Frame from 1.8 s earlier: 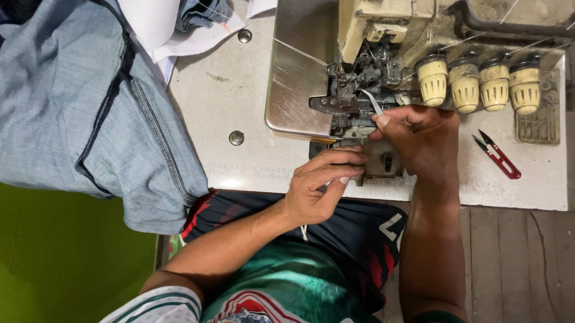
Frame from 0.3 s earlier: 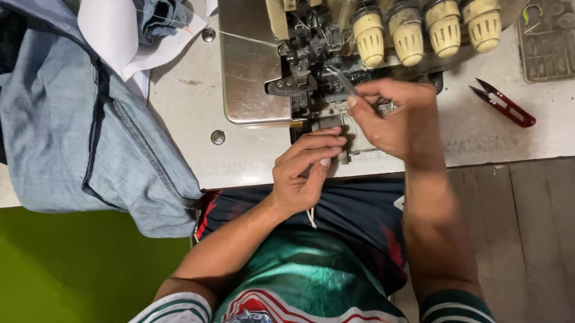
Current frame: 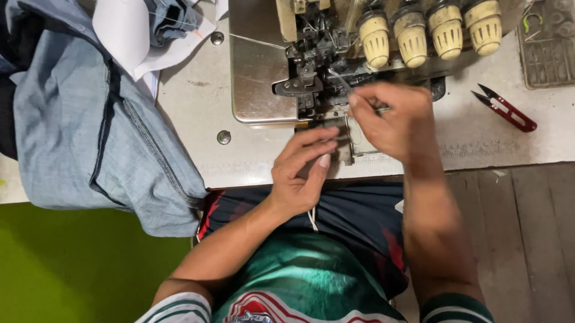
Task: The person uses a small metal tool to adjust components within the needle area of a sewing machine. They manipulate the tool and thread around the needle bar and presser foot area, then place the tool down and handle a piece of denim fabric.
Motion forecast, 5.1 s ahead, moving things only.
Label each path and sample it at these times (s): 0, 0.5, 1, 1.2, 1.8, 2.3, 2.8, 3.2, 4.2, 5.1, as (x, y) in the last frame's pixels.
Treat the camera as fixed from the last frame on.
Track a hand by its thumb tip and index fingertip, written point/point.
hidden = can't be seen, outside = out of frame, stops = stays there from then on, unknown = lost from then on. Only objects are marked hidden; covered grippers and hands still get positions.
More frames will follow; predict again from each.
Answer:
curved metal tweezers: (348, 88) (354, 130) (356, 139) (391, 119) (343, 94) (391, 115) (357, 142) (351, 143) (359, 138) (353, 138)
white sewing thread: hidden hidden (337, 127) (334, 122) (335, 148) (320, 122) (335, 124) (335, 120) (341, 116) (336, 116)
left hand: (326, 154)/(334, 142) (338, 133)/(332, 110) (337, 133)/(338, 126) (330, 131)/(333, 127) (328, 149)/(332, 147) (316, 130)/(321, 127) (327, 125)/(330, 122) (333, 125)/(331, 126) (335, 126)/(338, 120) (335, 124)/(336, 117)
right hand: (353, 101)/(350, 98) (356, 139)/(358, 133) (356, 152)/(361, 146) (387, 128)/(385, 121) (326, 67)/(326, 62) (362, 124)/(373, 79) (353, 151)/(341, 147) (352, 157)/(342, 147) (360, 151)/(348, 144) (356, 150)/(346, 148)

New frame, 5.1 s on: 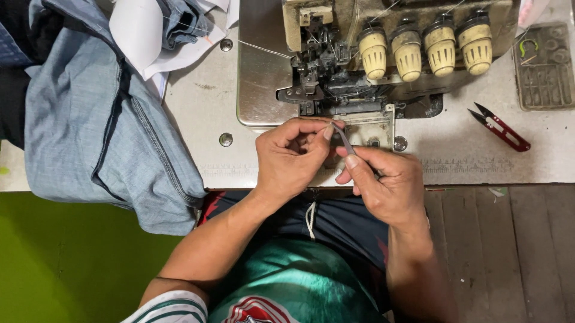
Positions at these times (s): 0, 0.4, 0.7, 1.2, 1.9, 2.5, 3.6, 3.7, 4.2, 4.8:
curved metal tweezers: (348, 145) (347, 145) (350, 113) (343, 102) (340, 100) (341, 99) (340, 95) (341, 95) (343, 94) (350, 92)
white sewing thread: (332, 124) (329, 124) (326, 115) (322, 104) (321, 101) (320, 99) hidden hidden hidden hidden
left hand: (330, 131)/(332, 125) (328, 131)/(333, 123) (310, 130)/(318, 117) (305, 161)/(315, 152) (305, 155)/(317, 150) (305, 154)/(318, 149) (302, 155)/(316, 151) stops
right hand: (349, 157)/(340, 155) (349, 157)/(340, 156) (354, 125)/(343, 137) (346, 113)/(334, 112) (341, 112)/(331, 110) (341, 109)/(330, 109) (342, 107)/(330, 108) (342, 107)/(330, 106) (342, 105)/(332, 105) (348, 109)/(336, 108)

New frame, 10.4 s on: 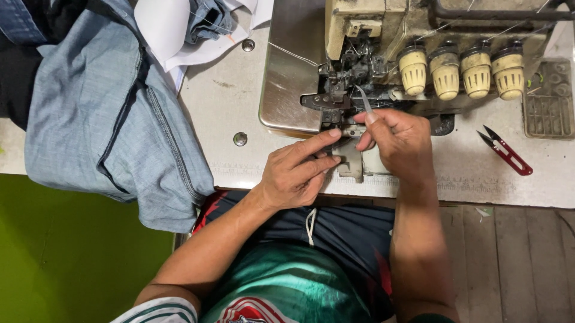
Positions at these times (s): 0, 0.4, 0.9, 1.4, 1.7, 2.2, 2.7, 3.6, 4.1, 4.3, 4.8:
curved metal tweezers: (367, 105) (367, 106) (370, 116) (363, 121) (397, 156) (480, 154) (460, 183) (460, 183) (460, 183) (460, 183) (450, 171)
red thread snips: (506, 151) (506, 151) (506, 151) (506, 151) (506, 151) (506, 151) (543, 157) (438, 160) (424, 161) (497, 145) (504, 143)
white sewing thread: hidden hidden hidden hidden hidden hidden (443, 141) (435, 157) (427, 156) (411, 148) hidden
left hand: (326, 161)/(341, 161) (327, 161)/(342, 161) (327, 162)/(339, 162) (326, 164)/(341, 162) (368, 174)/(376, 141) (425, 152)/(423, 154) (436, 150)/(436, 150) (426, 159)/(433, 160) (417, 157)/(424, 158) (407, 156)/(407, 155) (375, 134)/(385, 130)
right hand: (368, 116)/(354, 117) (367, 118)/(355, 117) (372, 132)/(364, 127) (365, 136)/(356, 137) (395, 165)/(383, 167) (468, 154)/(476, 146) (536, 167)/(518, 180) (446, 168)/(420, 172) (439, 164)/(417, 174) (494, 149)/(489, 158) (439, 173)/(451, 155)

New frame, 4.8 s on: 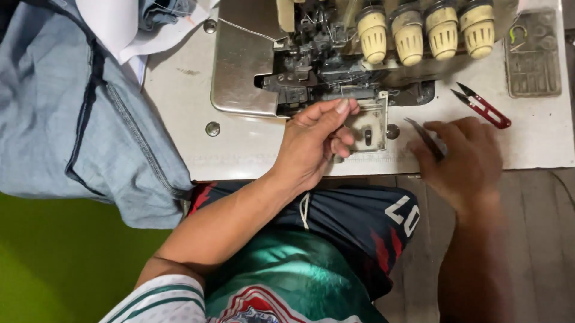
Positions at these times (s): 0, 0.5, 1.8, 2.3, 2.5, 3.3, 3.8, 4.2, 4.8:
curved metal tweezers: (428, 140) (384, 116) (357, 107) (341, 83) (348, 94) (359, 124) (363, 119) (357, 124) (357, 123)
left hand: (343, 108)/(354, 103) (340, 114)/(349, 112) (329, 105)/(348, 112) (321, 126)/(331, 105) (319, 124)/(328, 102) (338, 140)/(342, 133) (327, 137)/(335, 133) (325, 137)/(332, 133) (320, 137)/(325, 129)
right hand: (418, 143)/(430, 124) (387, 128)/(373, 113) (360, 115)/(357, 117) (345, 85)/(346, 87) (356, 96)/(359, 97) (374, 135)/(368, 136) (382, 130)/(371, 134) (370, 128)/(364, 133) (366, 129)/(381, 144)

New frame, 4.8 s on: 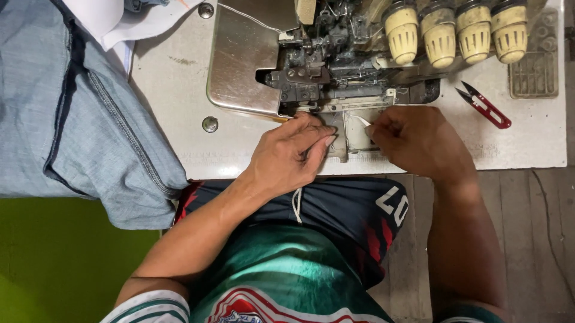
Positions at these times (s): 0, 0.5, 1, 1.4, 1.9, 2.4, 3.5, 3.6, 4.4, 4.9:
curved metal tweezers: (366, 123) (370, 120) (381, 117) (376, 118) (378, 101) (353, 75) (350, 71) stops
left hand: (330, 138)/(335, 129) (325, 139)/(330, 130) (327, 141)/(337, 119) (330, 134)/(334, 101) (335, 133)/(344, 110) (324, 134)/(335, 118) (320, 136)/(333, 124) (322, 135)/(333, 124) (320, 137)/(333, 127) (320, 137)/(333, 129)
right hand: (374, 129)/(388, 145) (379, 129)/(383, 138) (384, 123)/(384, 132) (380, 128)/(380, 134) (384, 106)/(382, 123) (359, 83)/(356, 91) (358, 79)/(356, 87) stops

